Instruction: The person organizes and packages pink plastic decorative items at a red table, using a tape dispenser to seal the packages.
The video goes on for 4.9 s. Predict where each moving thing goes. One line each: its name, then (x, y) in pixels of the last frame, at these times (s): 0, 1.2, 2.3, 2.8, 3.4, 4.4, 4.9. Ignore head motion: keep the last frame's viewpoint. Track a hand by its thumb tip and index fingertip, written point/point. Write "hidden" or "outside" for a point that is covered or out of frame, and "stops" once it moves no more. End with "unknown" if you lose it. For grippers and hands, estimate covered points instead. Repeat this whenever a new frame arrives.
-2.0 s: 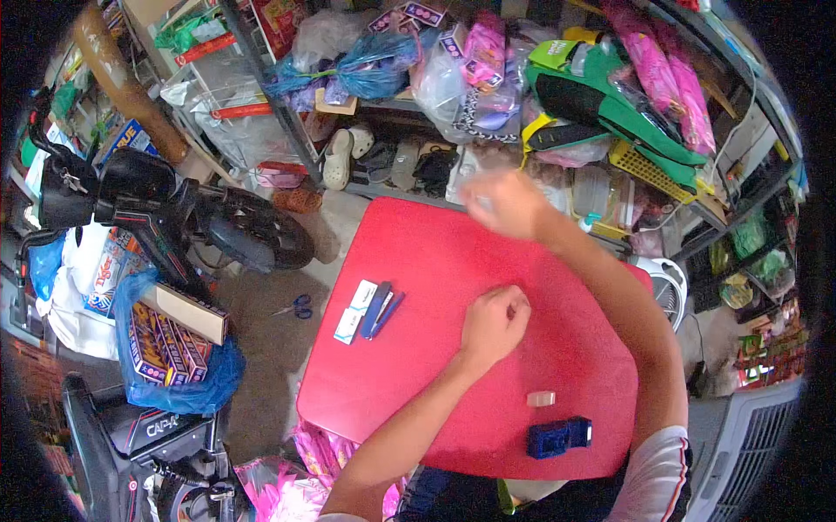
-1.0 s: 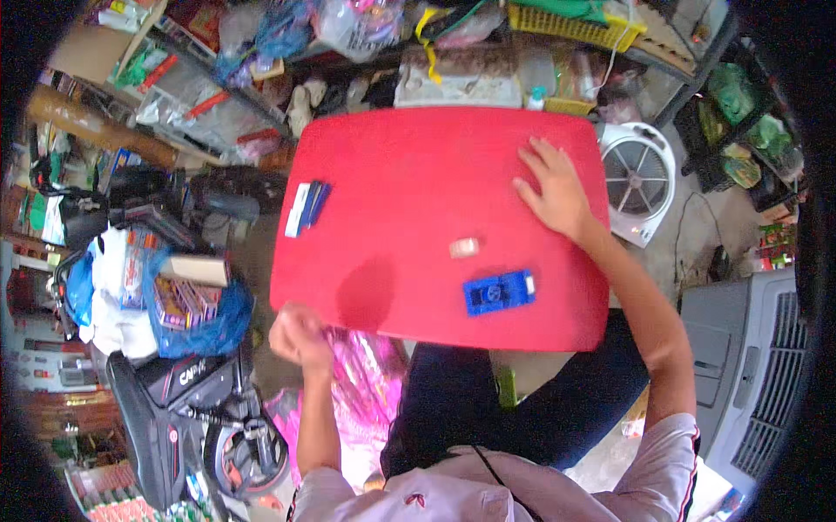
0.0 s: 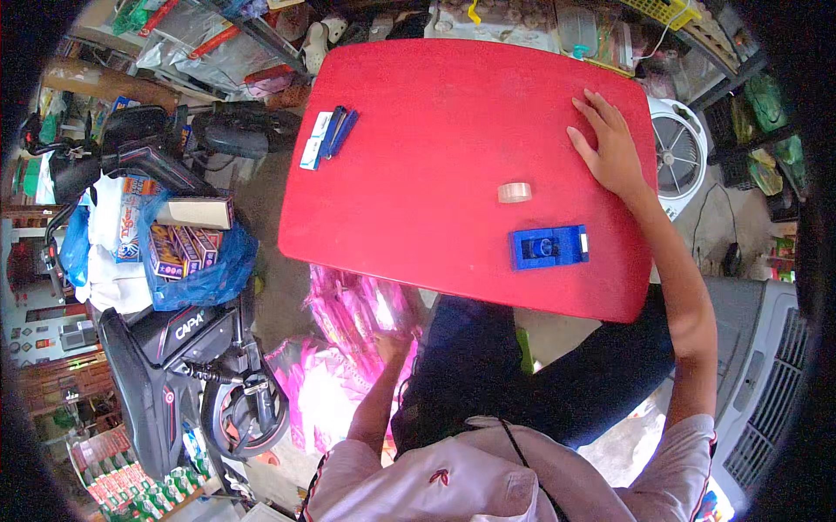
long pink plastic-wrapped package: (388, 308) (258, 357) (453, 84) outside outside outside outside
left hand: (411, 332)/(372, 330) (290, 387)/(260, 376) (383, 113)/(405, 16) (448, 80)/(431, 58) (476, 84)/(463, 61) (473, 84)/(465, 67) (480, 85)/(471, 67)
right hand: (576, 130)/(580, 99) (587, 130)/(592, 96) (539, 230)/(541, 153) (531, 30)/(521, 29) outside outside outside

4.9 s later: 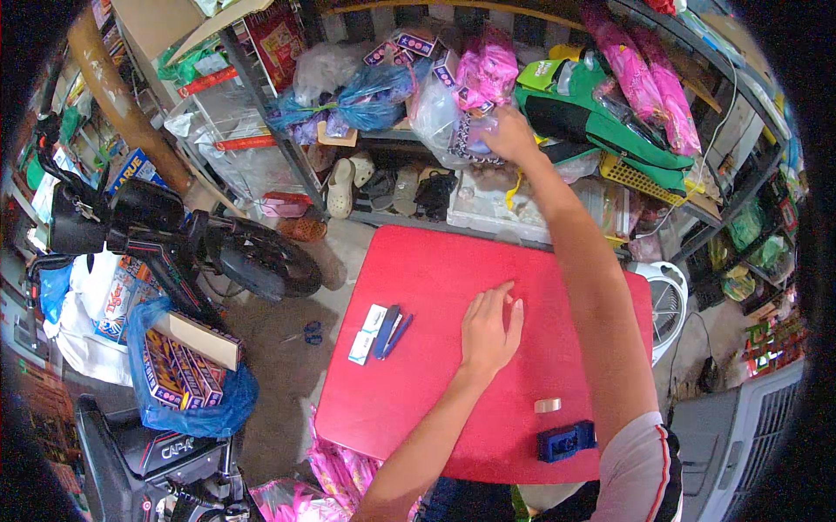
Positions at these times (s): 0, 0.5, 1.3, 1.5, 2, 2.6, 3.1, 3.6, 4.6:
long pink plastic-wrapped package: hidden hidden (402, 479) (402, 479) (388, 469) (336, 506) (510, 490) (583, 414) (565, 414)
left hand: (517, 303)/(511, 285) (506, 300)/(502, 289) (345, 477)/(353, 476) (393, 491)/(381, 488) (409, 486)/(375, 480) outside (393, 498)/(382, 478) (475, 415)/(518, 384) (391, 355)/(379, 315)
right hand: (484, 131)/(493, 114) (562, 345)/(562, 319) (601, 378)/(603, 360) (605, 380)/(607, 362) (596, 384)/(596, 365) (567, 409)/(565, 390) (571, 469)/(567, 398) (594, 433)/(591, 372) (616, 415)/(600, 360)

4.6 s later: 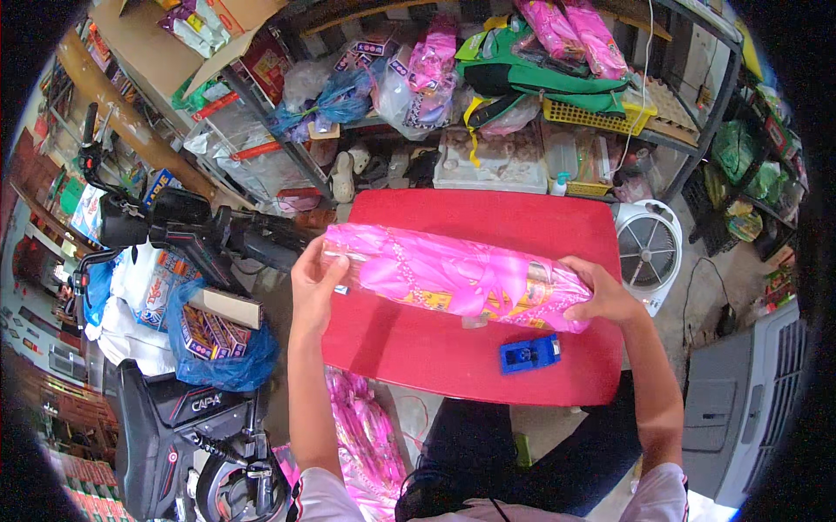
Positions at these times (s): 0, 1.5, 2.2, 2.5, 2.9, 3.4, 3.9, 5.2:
long pink plastic-wrapped package: (455, 277) (512, 169) (461, 50) (454, 39) (457, 36) (449, 33) stops
left hand: (345, 256)/(341, 234) (425, 223)/(438, 214) (450, 228)/(462, 226) (461, 235)/(468, 231) (475, 234)/(477, 232) (469, 231)/(475, 230) (473, 228)/(477, 228) (382, 449)/(360, 444)
right hand: (567, 321)/(551, 272) (578, 235)/(561, 228) (466, 41)/(475, 56) (459, 31)/(470, 41) (460, 49)/(477, 51) (457, 79)/(449, 50) (473, 170)/(461, 150) (590, 300)/(594, 264)

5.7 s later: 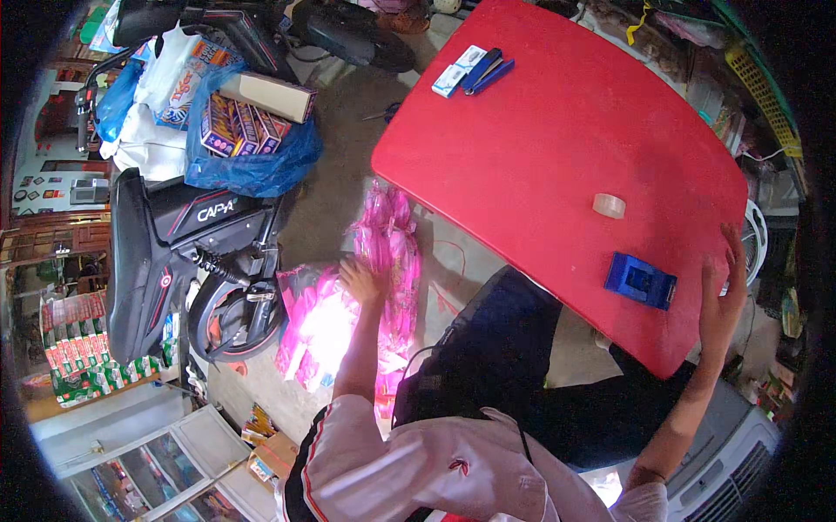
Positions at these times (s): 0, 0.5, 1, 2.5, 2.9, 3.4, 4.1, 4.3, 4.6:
long pink plastic-wrapped package: (372, 241) (373, 237) (318, 200) (757, 77) hidden hidden hidden hidden hidden
left hand: (386, 267)/(349, 255) (392, 261)/(356, 245) (357, 251)/(281, 201) (622, 94)/(622, 75) (626, 95)/(622, 75) (633, 103)/(630, 86) stops
right hand: (715, 258)/(730, 226) (711, 250)/(728, 221) (710, 250)/(721, 220) (757, 206)/(755, 188) unknown

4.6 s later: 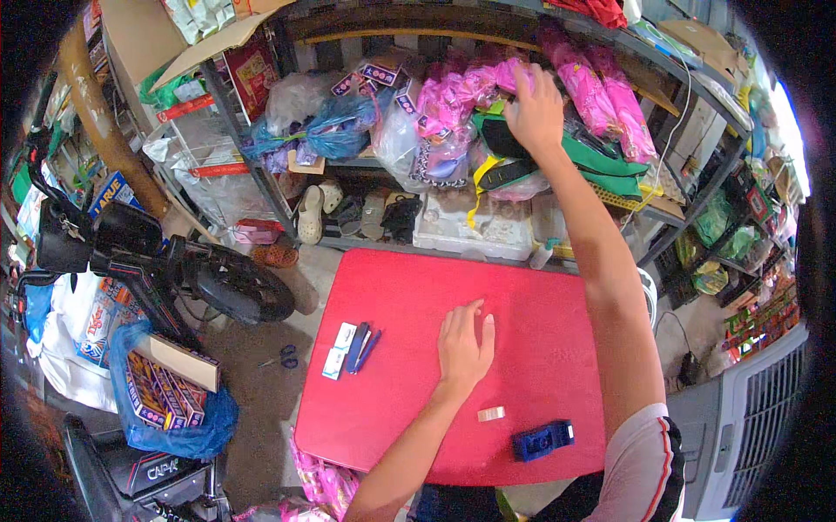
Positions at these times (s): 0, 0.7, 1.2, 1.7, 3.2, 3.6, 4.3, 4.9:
long pink plastic-wrapped package: outside outside outside outside outside (374, 517) (400, 521) (406, 515)
left hand: (486, 318)/(479, 302) (488, 318)/(481, 303) (487, 317)/(480, 304) (484, 314)/(478, 301) (358, 500)/(326, 497) (361, 509)/(325, 501) (369, 479)/(357, 477) (385, 462)/(374, 461)
right hand: (511, 100)/(523, 68) (537, 107)/(526, 72) (526, 132)/(530, 97) (515, 210)/(516, 183) (615, 373)/(614, 358) (609, 372)/(609, 357) stops

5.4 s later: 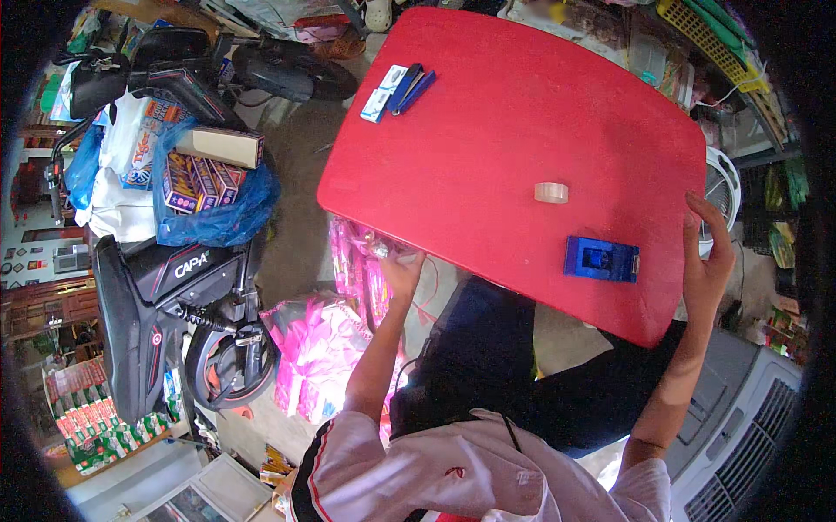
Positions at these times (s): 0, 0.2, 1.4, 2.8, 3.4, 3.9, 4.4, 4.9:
long pink plastic-wrapped package: (389, 247) (391, 245) (383, 272) (547, 107) outside outside outside outside
left hand: (424, 248)/(398, 234) (423, 242)/(382, 227) (398, 287)/(377, 280) (604, 266)/(686, 242) (489, 53)/(482, 38) (509, 62)/(500, 43) (517, 69)/(504, 45) (514, 67)/(499, 43)
right hand: (689, 219)/(692, 200) (689, 220)/(692, 200) (690, 222)/(693, 204) (644, 299)/(637, 218) outside outside outside outside

